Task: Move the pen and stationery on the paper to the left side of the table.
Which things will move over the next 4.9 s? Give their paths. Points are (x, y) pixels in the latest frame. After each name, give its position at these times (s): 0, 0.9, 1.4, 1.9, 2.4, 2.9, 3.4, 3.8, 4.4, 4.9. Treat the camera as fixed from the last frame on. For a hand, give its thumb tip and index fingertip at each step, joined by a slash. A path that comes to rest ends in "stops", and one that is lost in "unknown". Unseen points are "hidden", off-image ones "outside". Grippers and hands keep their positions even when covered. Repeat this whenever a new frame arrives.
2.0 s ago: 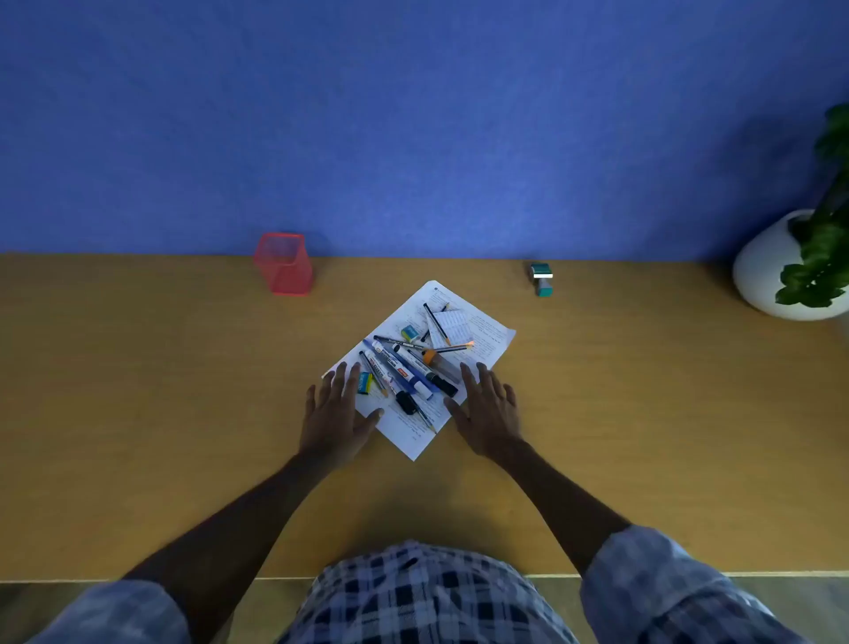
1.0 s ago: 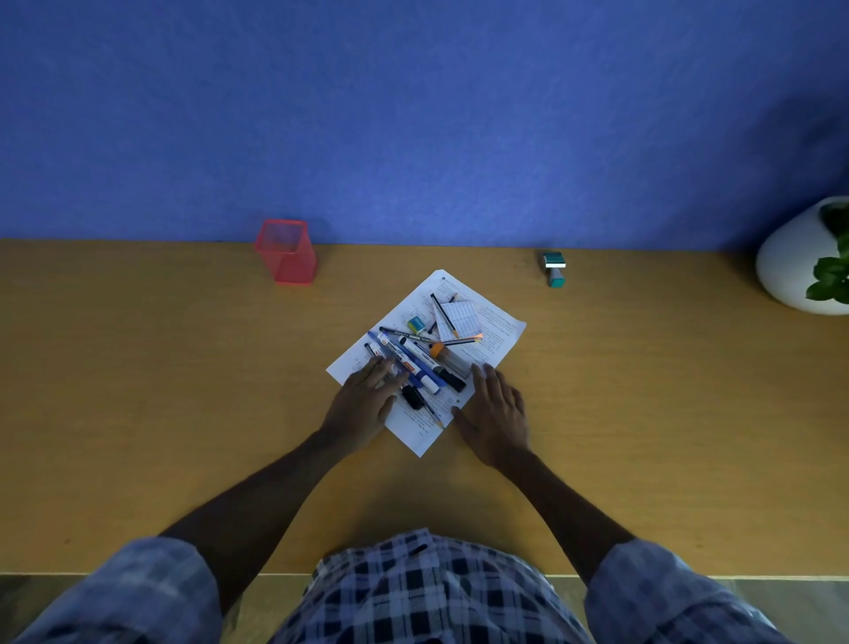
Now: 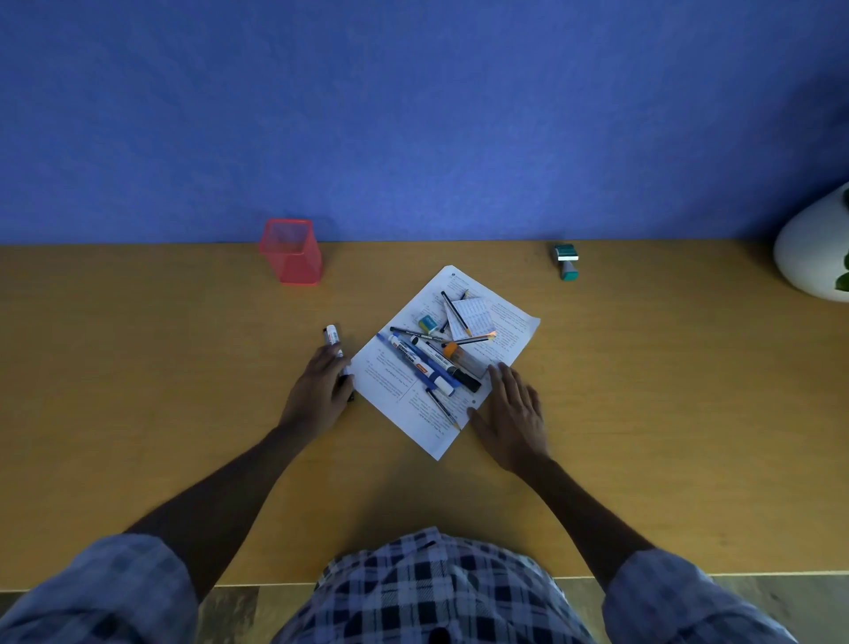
thick black-capped marker: (338, 356) (295, 359) stops
blue and white marker with blue pen: (422, 365) (422, 365) (430, 375) (406, 366) (360, 352) (310, 349) (311, 356) stops
slim black-capped white marker: (447, 364) (447, 364) (447, 364) (447, 364) (447, 364) (447, 364) (447, 364) (447, 364) (420, 369) (367, 350)
left hand: (348, 378)/(348, 372) (392, 375)/(395, 352) (415, 376)/(427, 363) (391, 369)/(396, 362) (349, 371)/(341, 373) (305, 361)/(293, 355) (396, 367)/(392, 343) (469, 376)/(487, 362) (445, 380)/(443, 366) (377, 351)/(357, 357)

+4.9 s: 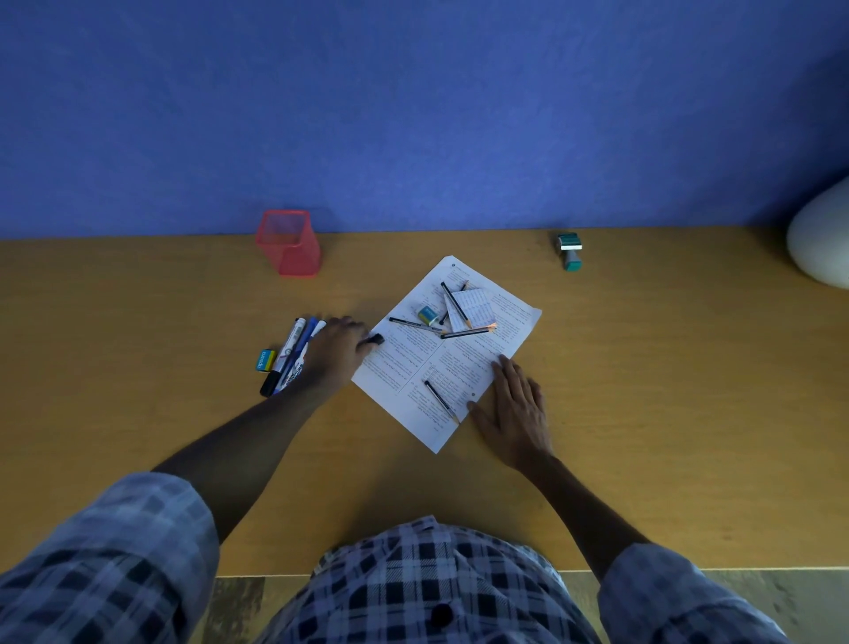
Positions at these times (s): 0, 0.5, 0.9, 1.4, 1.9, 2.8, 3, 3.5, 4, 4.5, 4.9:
slim black-capped white marker: (363, 343) (315, 369) (316, 354) stops
small lined notepad: (470, 309) (470, 309) (470, 309) (470, 309) (470, 309) (470, 309) (470, 309) (470, 309) (470, 309) (470, 309) (447, 313)
black and silver pen: (417, 325) (417, 325) (417, 325) (417, 325) (422, 326) (406, 327) (385, 329) (343, 361) (337, 356) (330, 352) (330, 352)
left hand: (376, 343)/(356, 349) (332, 349)/(312, 349) (391, 378)/(391, 354) (450, 403)/(451, 398) (406, 349)/(405, 342) (402, 332)/(404, 319) (386, 333)/(380, 327) (347, 351)/(335, 349) (339, 354)/(328, 341) (446, 350)/(446, 311) (480, 343)/(489, 306)

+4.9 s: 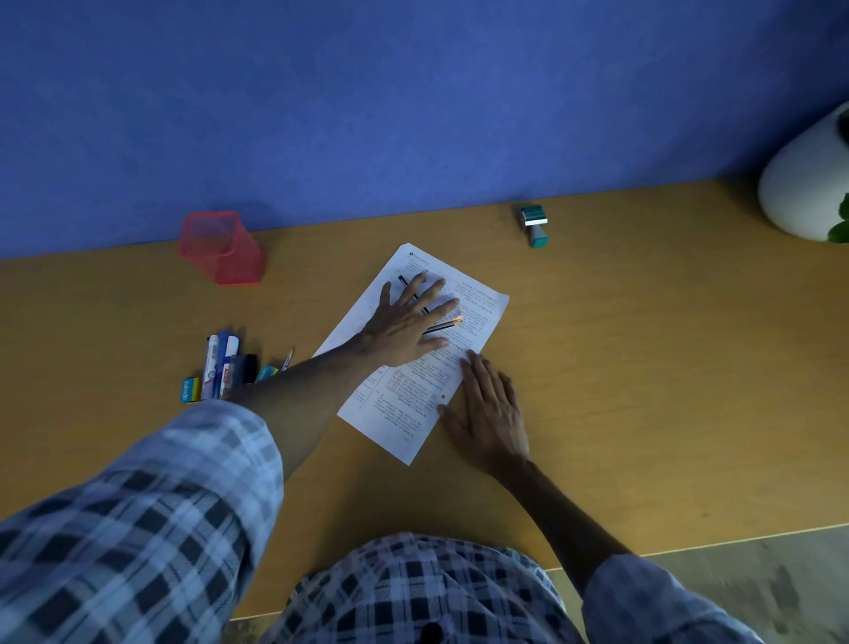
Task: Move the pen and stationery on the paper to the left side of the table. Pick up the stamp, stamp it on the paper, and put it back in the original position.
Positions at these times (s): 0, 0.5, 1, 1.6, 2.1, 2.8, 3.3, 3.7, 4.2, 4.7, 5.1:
small lined notepad: (407, 311) (375, 319) (343, 328) (292, 350) (268, 364) (244, 373) stops
black pencil with orange tip: (442, 325) (424, 319) (364, 346) (307, 370) (286, 378) (278, 386) (273, 392) stops
short black striped pencil: (415, 295) (373, 297) (307, 328) hidden hidden (236, 370) stops
left hand: (447, 339)/(454, 297) (424, 324)/(415, 299) (362, 350)/(349, 328) (307, 373)/(297, 353) (290, 379)/(266, 365) (317, 379)/(301, 351) (350, 376)/(355, 339) (352, 398)/(348, 357) (369, 413)/(353, 373) (363, 413)/(351, 371) (360, 380)/(343, 340)
right hand: (442, 402)/(467, 358) (443, 401)/(467, 359) (442, 403)/(467, 359) (443, 403)/(467, 358) (443, 404)/(467, 359) (442, 403)/(467, 359) (443, 398)/(462, 357) (462, 381)/(463, 348) (473, 363)/(469, 337) (474, 363)/(472, 335) (466, 363)/(475, 333)

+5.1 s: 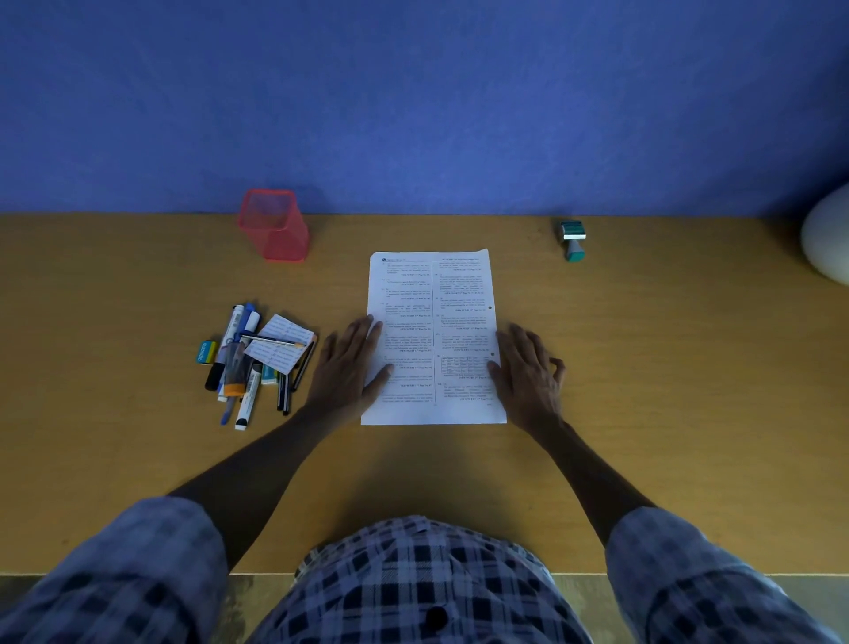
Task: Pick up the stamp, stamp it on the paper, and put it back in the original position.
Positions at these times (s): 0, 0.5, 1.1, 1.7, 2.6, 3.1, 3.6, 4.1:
teal rubber stamp: (573, 240) (573, 240) (573, 240) (578, 232) (536, 289) (559, 333) (504, 385) (476, 408)
right hand: (491, 362)/(503, 335) (507, 331)/(521, 309) (573, 257)/(596, 251) (578, 239)/(585, 241) (537, 289)/(536, 300) (551, 321)/(549, 343) (517, 382)/(514, 385) (476, 403)/(486, 411)

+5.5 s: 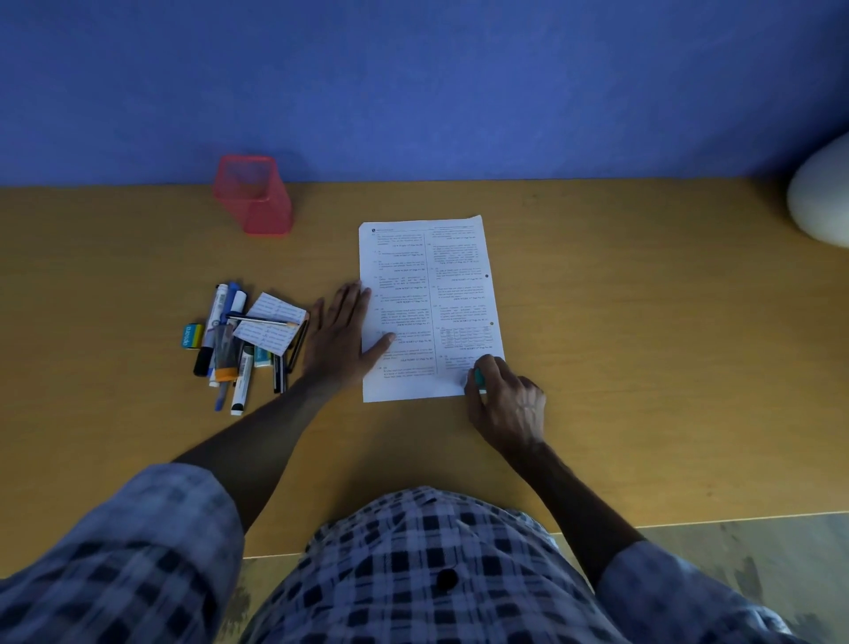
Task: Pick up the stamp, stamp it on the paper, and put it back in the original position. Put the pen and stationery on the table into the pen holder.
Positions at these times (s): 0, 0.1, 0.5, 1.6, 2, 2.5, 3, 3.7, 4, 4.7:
teal rubber stamp: (479, 381) (489, 376) (587, 333) (580, 248) (568, 226) (559, 211) stops
left hand: (389, 334)/(365, 291) (389, 334)/(364, 291) (389, 335)/(366, 292) (390, 335)/(366, 292) (389, 334)/(366, 292) (388, 334)/(365, 291) (388, 333)/(365, 289) (331, 338)/(319, 317) (263, 349)/(254, 327) (234, 352)/(216, 332)
right hand: (476, 372)/(484, 378) (485, 364)/(492, 374) (611, 338)/(600, 337) (577, 253)/(592, 252) (564, 240)/(582, 233) (555, 226)/(572, 222) (549, 227)/(585, 214) (497, 274)/(512, 254) (418, 295)/(424, 276) (300, 333)/(302, 308)

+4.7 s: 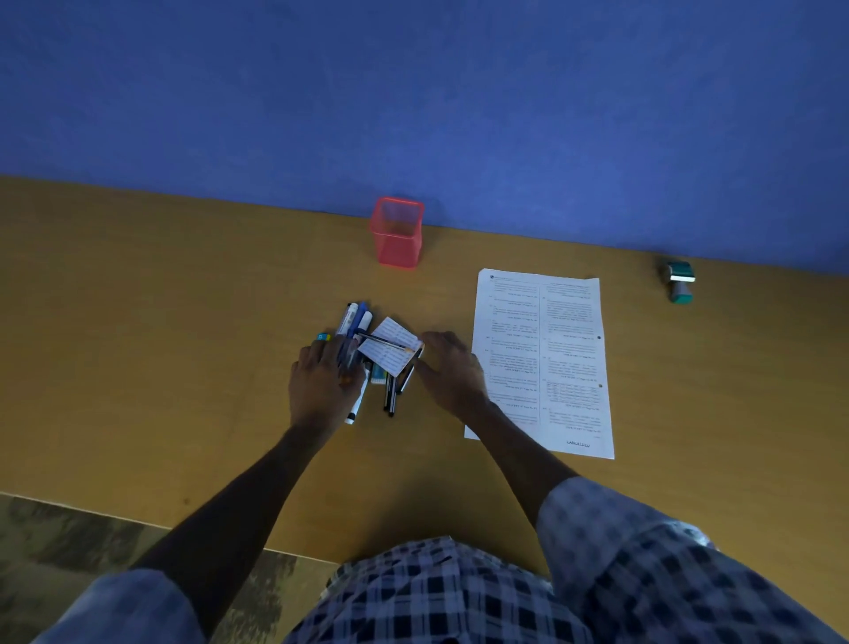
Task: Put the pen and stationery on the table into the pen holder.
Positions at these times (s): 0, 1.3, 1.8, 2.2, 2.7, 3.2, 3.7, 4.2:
glue bottle with orange cap: (349, 355) (367, 214) (391, 221) (393, 230) stops
small lined notepad: (390, 345) (390, 345) (390, 345) (390, 345) (385, 343) (395, 344) (409, 338) (412, 319)
short black striped pencil: (389, 341) (421, 224) (417, 228) hidden hidden hidden hidden hidden
left hand: (359, 365)/(346, 345) (360, 217)/(364, 206) (385, 229)/(393, 200) (377, 239)/(381, 206) (365, 321)/(348, 318) (370, 327)/(345, 323) (368, 321)/(357, 325) (367, 316)/(360, 311)
right hand: (418, 360)/(421, 338) (441, 226)/(438, 223) (426, 226)/(419, 224) (423, 261)/(421, 254) (385, 344)/(398, 318) (397, 341)/(408, 328) (415, 327)/(421, 320) (420, 308)/(426, 303)

